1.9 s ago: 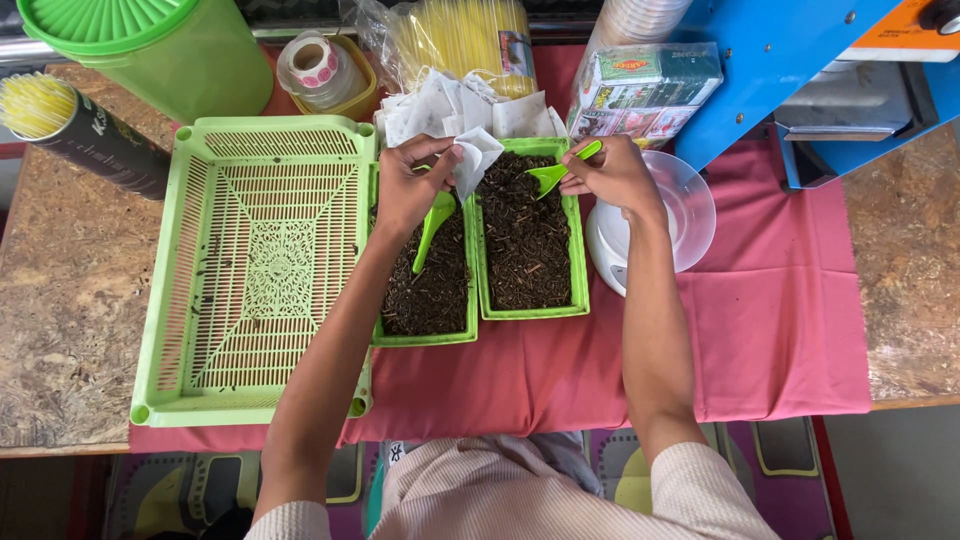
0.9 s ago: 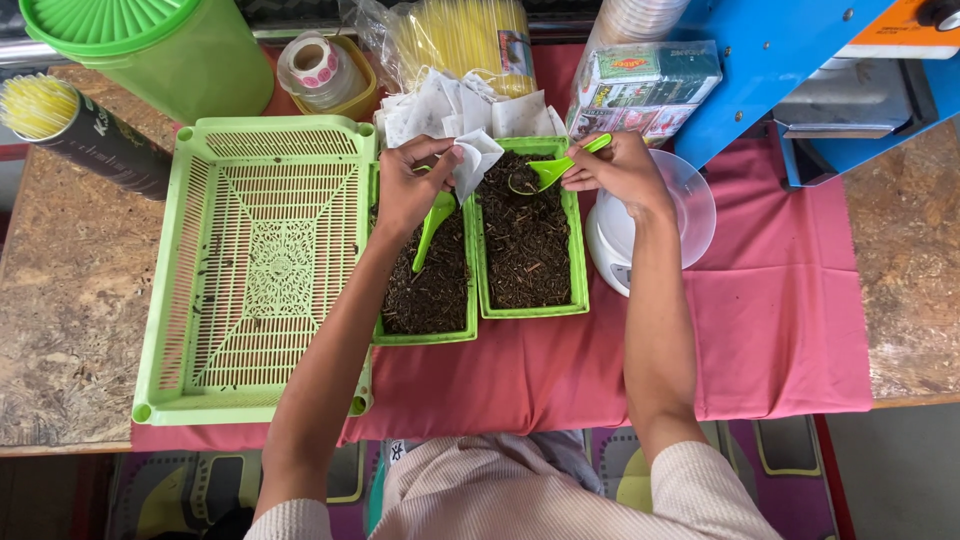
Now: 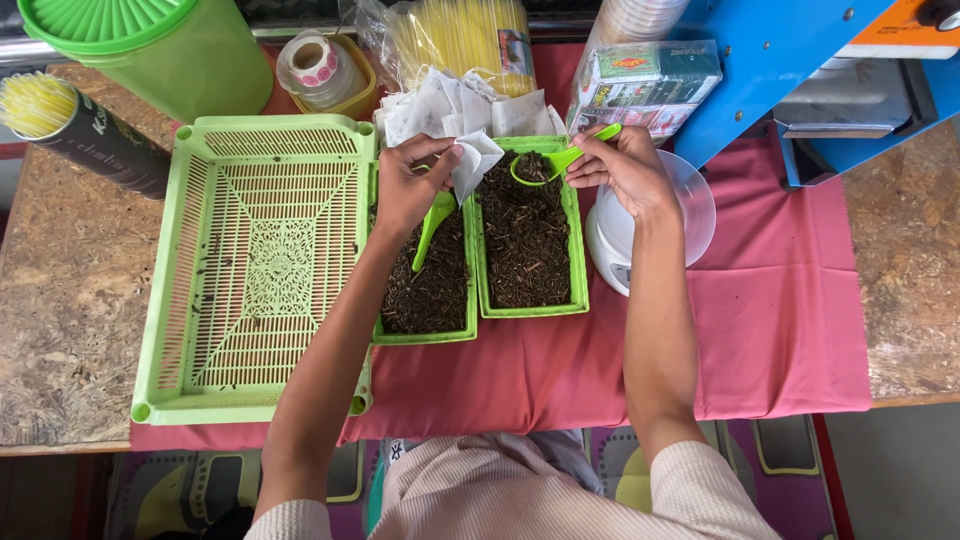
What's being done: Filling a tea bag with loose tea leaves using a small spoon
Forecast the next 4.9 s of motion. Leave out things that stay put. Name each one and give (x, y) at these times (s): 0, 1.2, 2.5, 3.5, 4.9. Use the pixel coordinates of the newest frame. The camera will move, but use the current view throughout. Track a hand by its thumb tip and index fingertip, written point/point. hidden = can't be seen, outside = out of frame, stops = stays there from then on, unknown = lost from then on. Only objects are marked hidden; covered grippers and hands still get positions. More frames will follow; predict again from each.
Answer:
green plastic measuring spoon: (561, 159) (584, 152) (554, 174) (544, 164) (516, 164)
white drawstring tea bag: (474, 164) (495, 181) (508, 202) (512, 198) (498, 182)
left hand: (459, 151)/(460, 139) (483, 168)/(484, 152) (510, 187)/(519, 174) (507, 182)/(517, 170) (489, 165)/(491, 163)
right hand: (575, 138)/(572, 144) (604, 130)/(597, 138) (560, 157)/(553, 168) (553, 153)/(546, 167) (518, 162)/(511, 159)

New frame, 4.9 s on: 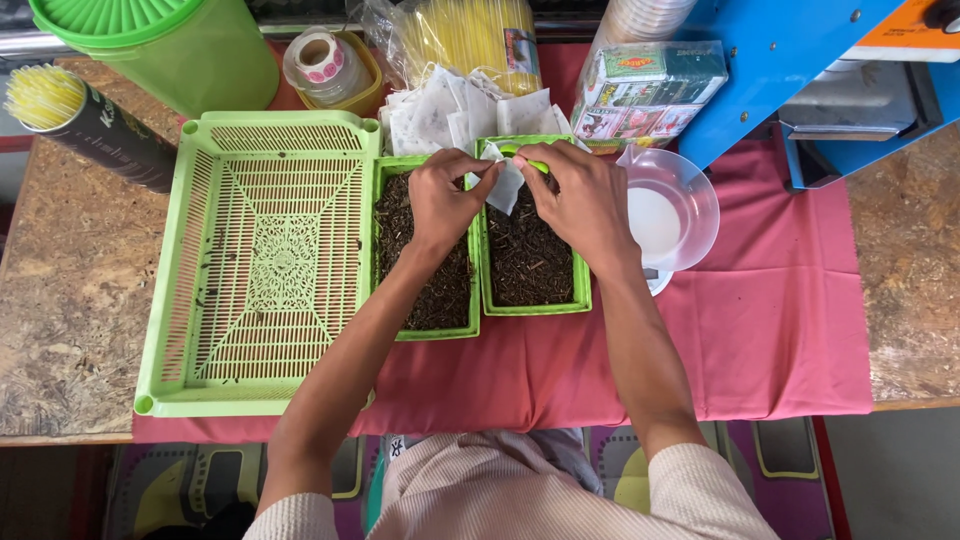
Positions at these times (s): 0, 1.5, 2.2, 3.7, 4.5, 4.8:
green plastic measuring spoon: (522, 162) (547, 146) (536, 152) (544, 159) (537, 164) (536, 163)
white drawstring tea bag: (502, 180) (488, 170) (482, 167) (491, 170) stops
left hand: (494, 163)/(496, 161) (474, 147)/(475, 143) (468, 149)/(469, 142) (476, 157)/(476, 147) stops
right hand: (524, 160)/(517, 157) (564, 127)/(555, 135) (552, 133)/(545, 142) (553, 149)/(545, 158) (542, 155)/(533, 163) (540, 153)/(532, 161)

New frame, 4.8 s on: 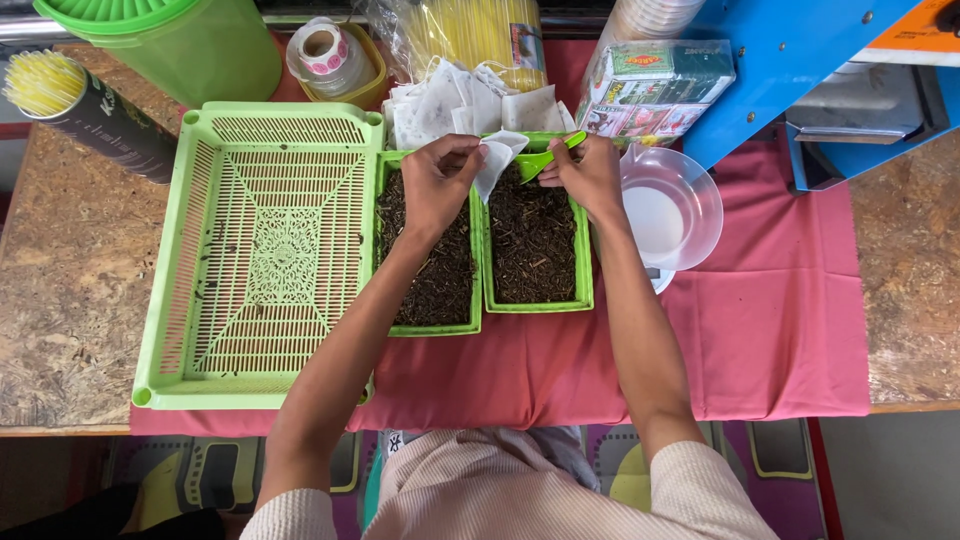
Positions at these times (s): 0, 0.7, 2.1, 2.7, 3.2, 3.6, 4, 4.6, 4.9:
green plastic measuring spoon: (542, 159) (565, 146) (582, 133) (579, 127) (588, 125) (588, 125) (577, 122) (559, 119) (554, 129)
white drawstring tea bag: (497, 162) (488, 156) (509, 181) stops
left hand: (481, 151)/(481, 143) (476, 141)/(472, 135) (509, 164)/(509, 157) (514, 167)/(508, 164) (499, 159)/(492, 157) (504, 160)/(499, 145) (505, 160)/(506, 143) (503, 158)/(506, 143) (501, 158)/(506, 151)
right hand: (545, 149)/(537, 157) (580, 132)/(572, 143) (591, 105)/(588, 113) (585, 100)/(586, 116) (597, 98)/(594, 104) (598, 96)/(597, 107) (583, 95)/(584, 106) (562, 94)/(563, 102) (554, 104)/(556, 116)

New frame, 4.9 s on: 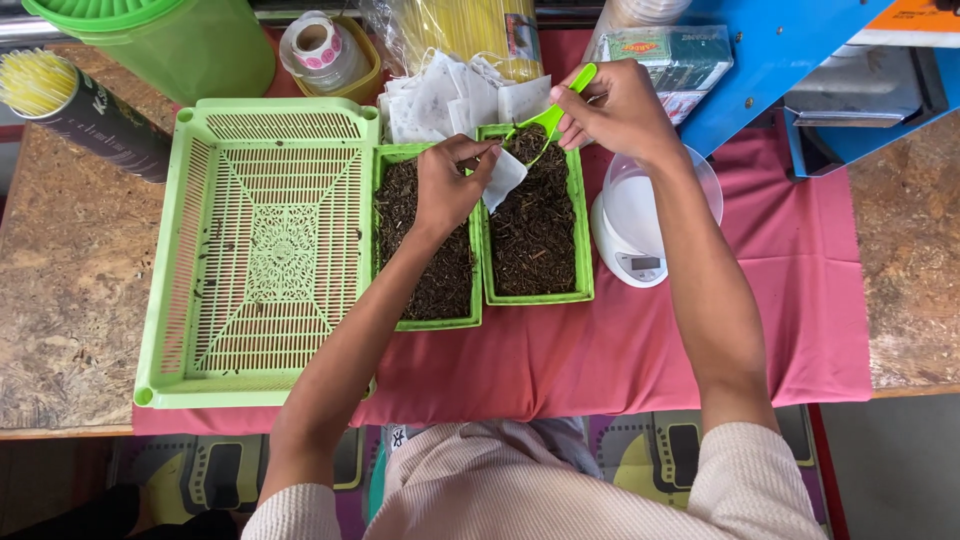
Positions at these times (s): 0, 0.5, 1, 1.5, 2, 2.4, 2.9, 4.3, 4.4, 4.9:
green plastic measuring spoon: (549, 118) (535, 131) (523, 126) (520, 132) (545, 112) (546, 149) (550, 154) (558, 159) stops
white drawstring tea bag: (502, 177) (499, 177) (504, 173) (505, 176) (504, 164) (491, 152) (488, 152) (518, 127) (518, 122) (526, 145)
left hand: (496, 150)/(501, 142) (500, 150)/(500, 139) (500, 149)/(500, 140) (499, 150)/(500, 140) (490, 147)/(491, 138) (473, 122)/(472, 122) (473, 108)/(473, 110) (506, 125)/(510, 118) (501, 118)/(507, 113) (521, 142)/(516, 131)
right hand: (548, 93)/(550, 105) (533, 103)/(545, 130) (522, 118)/(535, 127) (528, 122)/(538, 131) (550, 97)/(550, 99) (554, 133)/(563, 124) (594, 148)/(574, 116) (543, 137)/(539, 138) (544, 135)/(537, 135) (540, 149)/(534, 130)

